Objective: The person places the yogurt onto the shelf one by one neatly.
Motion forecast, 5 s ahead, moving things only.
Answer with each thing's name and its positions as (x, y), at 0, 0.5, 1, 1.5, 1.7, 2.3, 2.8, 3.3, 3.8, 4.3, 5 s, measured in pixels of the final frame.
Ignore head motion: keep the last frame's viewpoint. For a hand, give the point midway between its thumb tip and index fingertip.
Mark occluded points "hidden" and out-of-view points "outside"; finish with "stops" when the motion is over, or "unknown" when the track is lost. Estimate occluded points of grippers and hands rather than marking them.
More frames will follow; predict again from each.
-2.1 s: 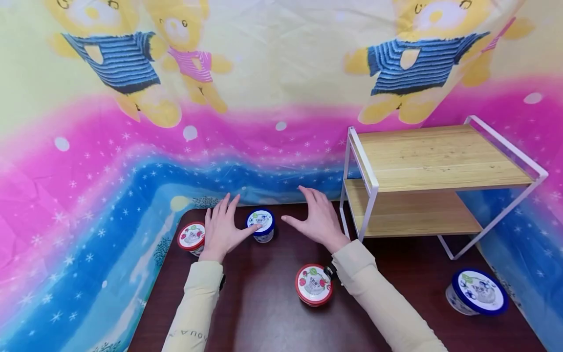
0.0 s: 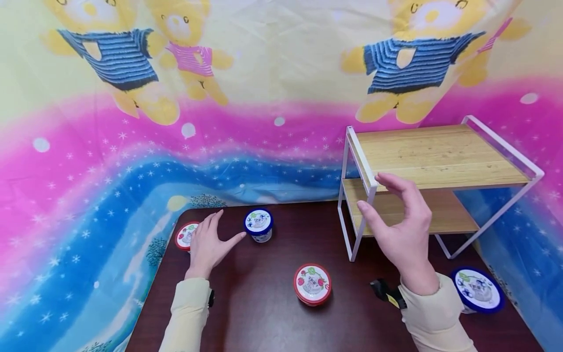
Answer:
left hand: (234, 223) (226, 223) (217, 227) (211, 227) (208, 226) (197, 223) (193, 224) (194, 229) (195, 231) (195, 229) (192, 234)
right hand: (373, 188) (401, 184) (439, 185) (471, 185) (485, 182) (529, 175) (534, 171) (529, 174) stops

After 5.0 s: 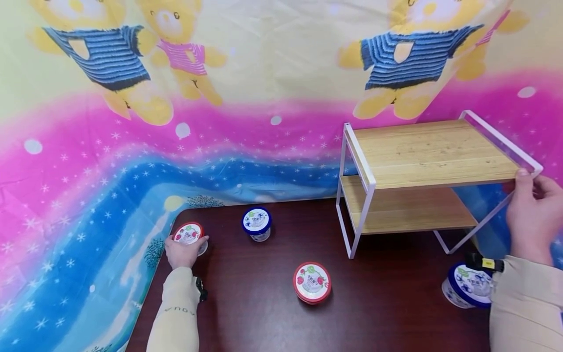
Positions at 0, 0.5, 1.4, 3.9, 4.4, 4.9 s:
yogurt tub with red lid: (190, 237) (190, 235) (195, 218) (209, 197) (216, 196) (224, 194)
left hand: (189, 237) (188, 234) (193, 215) (208, 192) (214, 190) (222, 187)

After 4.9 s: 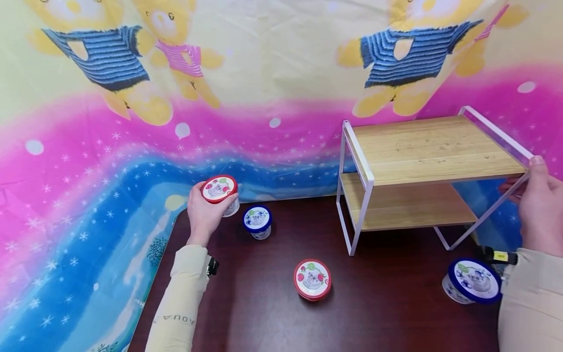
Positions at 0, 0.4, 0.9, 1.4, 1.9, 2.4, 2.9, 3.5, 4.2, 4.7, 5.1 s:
yogurt tub with red lid: (221, 194) (225, 193) (232, 191) (244, 190) (252, 192) (259, 194) (266, 194) (277, 197) (290, 200) (302, 202) (314, 206)
left hand: (222, 188) (226, 187) (234, 185) (246, 185) (254, 186) (262, 187) (270, 188) (281, 190) (295, 192) (308, 195) (320, 197)

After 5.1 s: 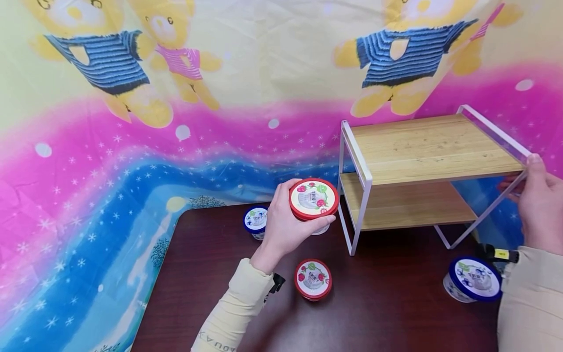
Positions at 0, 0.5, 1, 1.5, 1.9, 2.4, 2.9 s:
yogurt tub with red lid: (313, 205) (326, 207) (341, 205) (352, 199) (372, 196) (395, 185) (410, 179)
left hand: (318, 197) (331, 199) (348, 198) (360, 191) (379, 188) (401, 176) (415, 169)

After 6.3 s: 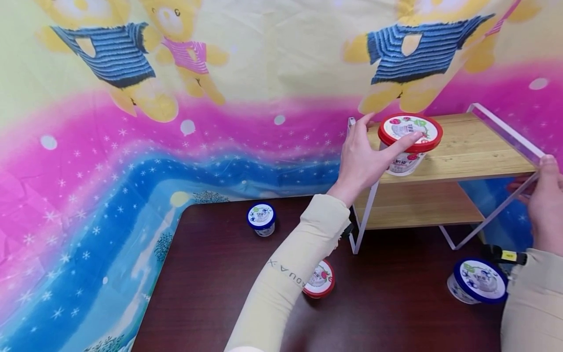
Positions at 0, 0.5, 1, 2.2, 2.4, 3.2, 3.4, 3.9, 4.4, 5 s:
left hand: (398, 123) (398, 124) (377, 121) (301, 135) (293, 139) (266, 163) (262, 169) (255, 181) (255, 190) (261, 205)

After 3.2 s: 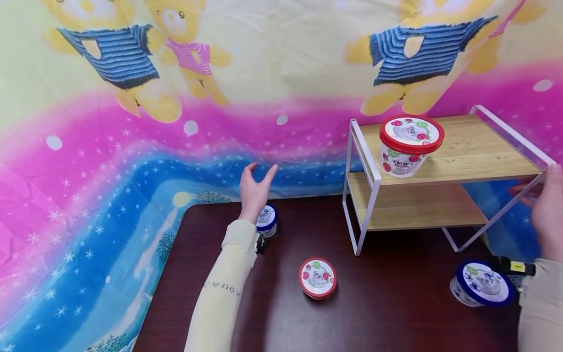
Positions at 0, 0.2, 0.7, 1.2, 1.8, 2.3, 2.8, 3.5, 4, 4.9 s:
yogurt tub with blue lid: (267, 220) (267, 220) (267, 220) (267, 220) (267, 220) (263, 219) (263, 219) (262, 220) (262, 220) (262, 209)
left hand: (268, 164) (264, 170) (257, 181) (257, 190) (262, 206) (264, 213) (265, 216) (265, 218) (263, 218) (264, 206)

